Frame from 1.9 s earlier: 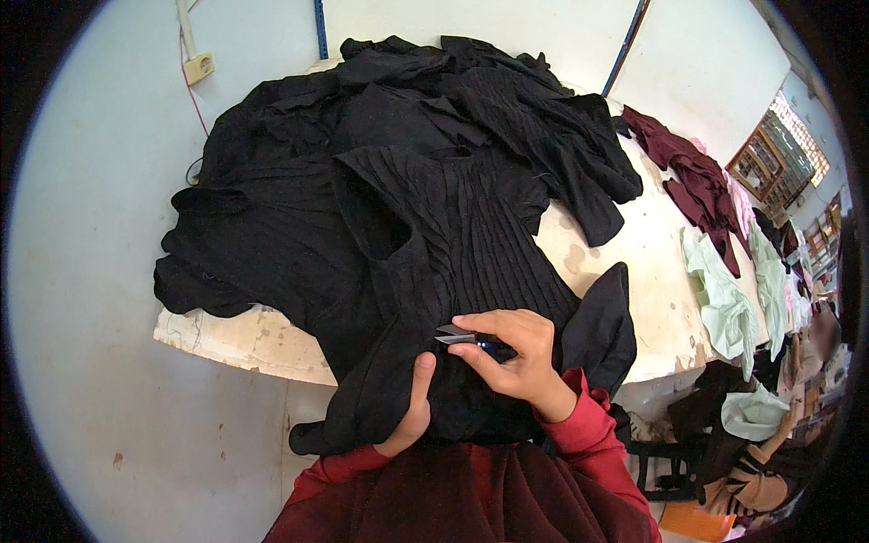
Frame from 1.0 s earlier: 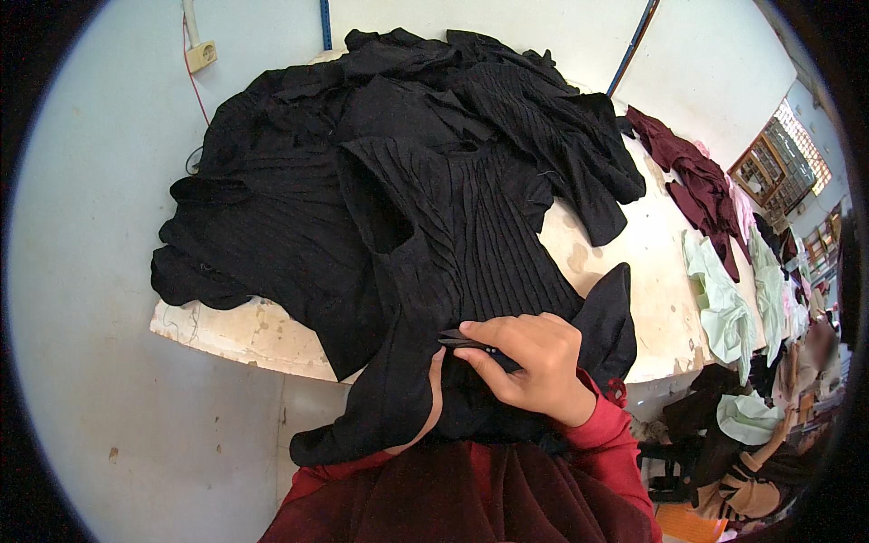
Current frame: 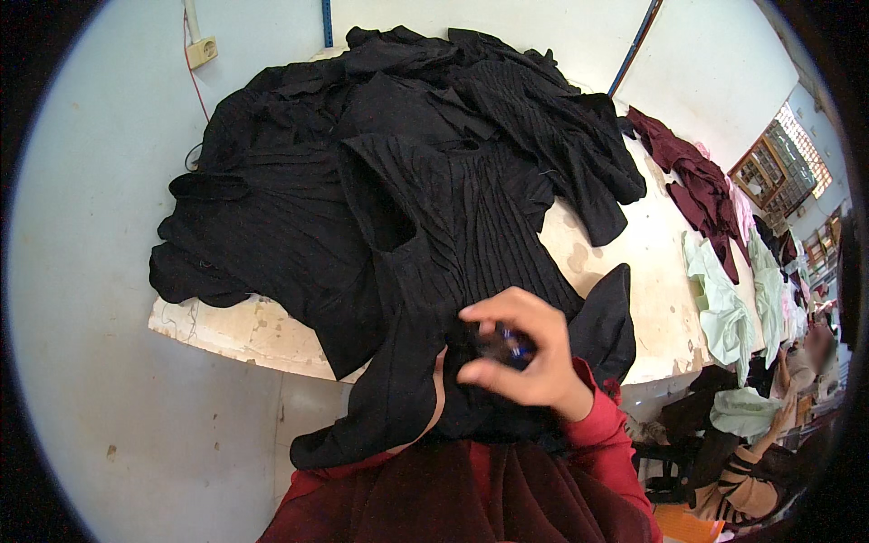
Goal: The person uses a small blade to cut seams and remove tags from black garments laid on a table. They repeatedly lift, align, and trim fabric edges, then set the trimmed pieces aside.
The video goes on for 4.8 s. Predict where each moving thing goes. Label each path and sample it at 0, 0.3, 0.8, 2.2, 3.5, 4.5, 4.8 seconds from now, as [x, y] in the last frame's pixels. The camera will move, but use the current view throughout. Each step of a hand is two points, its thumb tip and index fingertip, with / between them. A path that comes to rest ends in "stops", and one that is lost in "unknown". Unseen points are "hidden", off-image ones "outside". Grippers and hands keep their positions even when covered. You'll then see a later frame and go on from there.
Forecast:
blue-handled thread snips: [502, 346] [453, 385] [512, 347] [497, 333] [521, 330] [500, 341] [498, 335]
left hand: [444, 354]/[424, 332] [437, 387]/[453, 363] [429, 340]/[440, 316] [445, 356]/[447, 323] [447, 352]/[445, 329] [444, 351]/[425, 332] [446, 351]/[425, 332]
right hand: [457, 372]/[459, 325] [449, 378]/[428, 361] [468, 347]/[470, 330] [486, 344]/[490, 325] [479, 349]/[489, 320] [477, 355]/[484, 319] [478, 346]/[486, 323]

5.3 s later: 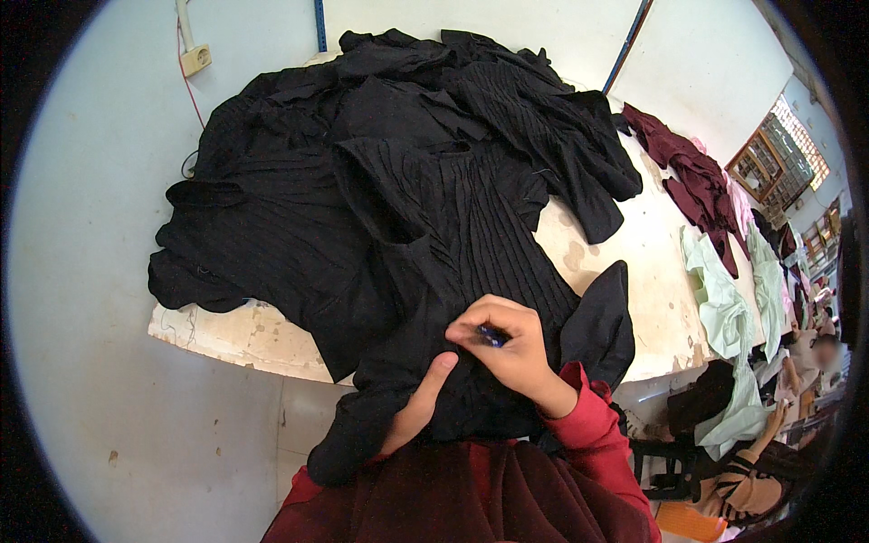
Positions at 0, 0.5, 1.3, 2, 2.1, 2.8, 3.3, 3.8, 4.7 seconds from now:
blue-handled thread snips: [490, 335] [471, 313] [527, 300] [521, 287] [503, 296] [503, 274] [494, 272] [468, 271] [505, 275]
black pleated garment: [463, 280] [451, 267] [470, 284] [470, 296] [469, 310] [467, 303] [465, 304] [464, 303] [463, 320]
left hand: [442, 356]/[425, 329] [454, 371]/[443, 339] [369, 485]/[414, 444] [446, 296]/[440, 283] [447, 299]/[442, 283] [446, 284]/[443, 270] [447, 288]/[444, 272] [449, 291]/[443, 272] [429, 303]/[437, 311]
right hand: [457, 330]/[459, 320] [462, 302]/[448, 284] [484, 302]/[506, 276] [487, 296]/[486, 263] [469, 298]/[464, 268] [485, 286]/[488, 256] [486, 281]/[489, 265] [482, 282]/[481, 267] [483, 295]/[483, 251]

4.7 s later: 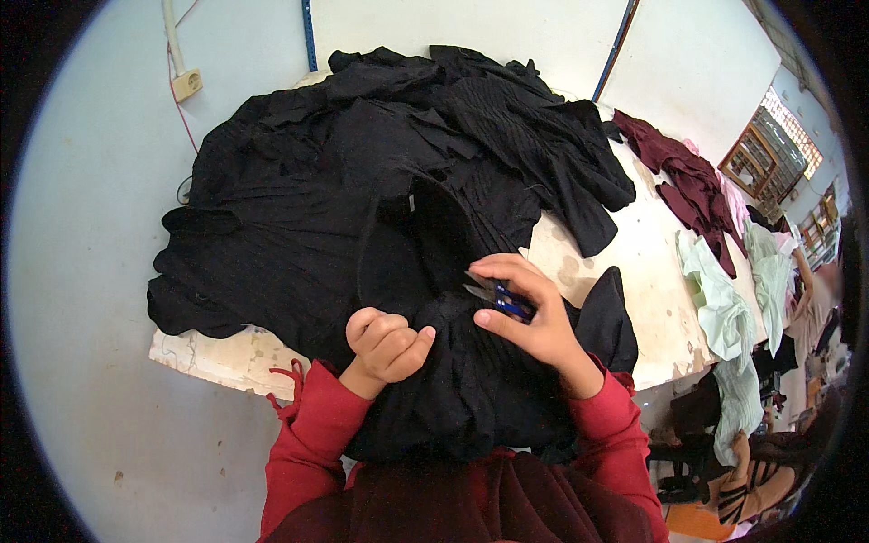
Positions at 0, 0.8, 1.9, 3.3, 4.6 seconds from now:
blue-handled thread snips: [500, 297] [472, 326] [500, 322] [499, 336] [518, 325]
black pleated garment: [459, 342] [455, 363] [460, 352] [458, 357] [467, 357]
left hand: [425, 327]/[433, 334] [441, 331]/[441, 339] [431, 328]/[437, 330] [429, 337]/[436, 343] [420, 344]/[433, 354]
right hand: [478, 317]/[477, 274] [472, 336]/[475, 313] [478, 320]/[473, 303] [473, 345]/[484, 321] [491, 326]/[487, 308]

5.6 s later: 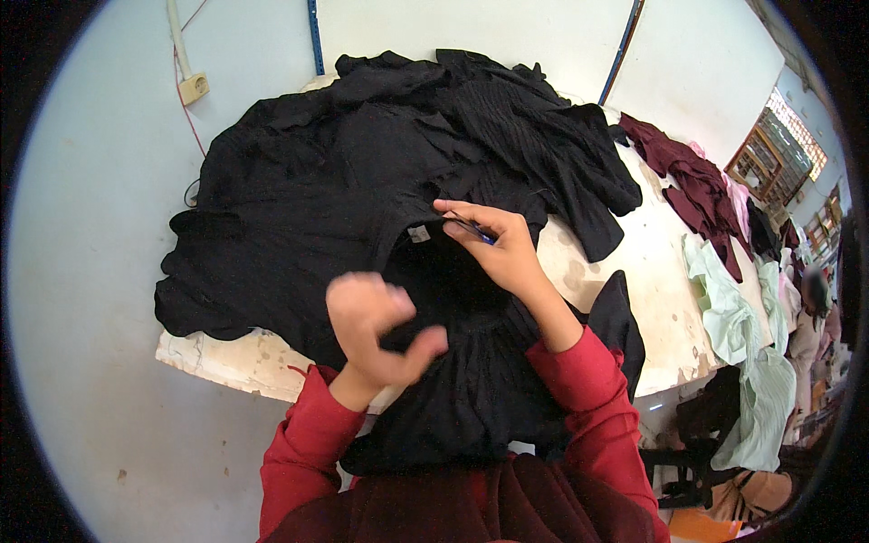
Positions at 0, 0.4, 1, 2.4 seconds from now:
blue-handled thread snips: [472, 229] [487, 226] [485, 268] [484, 285]
left hand: [445, 336]/[421, 301] [399, 231]/[401, 238] [402, 240]/[411, 259] [432, 288]/[420, 271]
right hand: [448, 231]/[442, 216] [456, 234]/[452, 230] [449, 271]/[445, 240] [465, 290]/[477, 269]

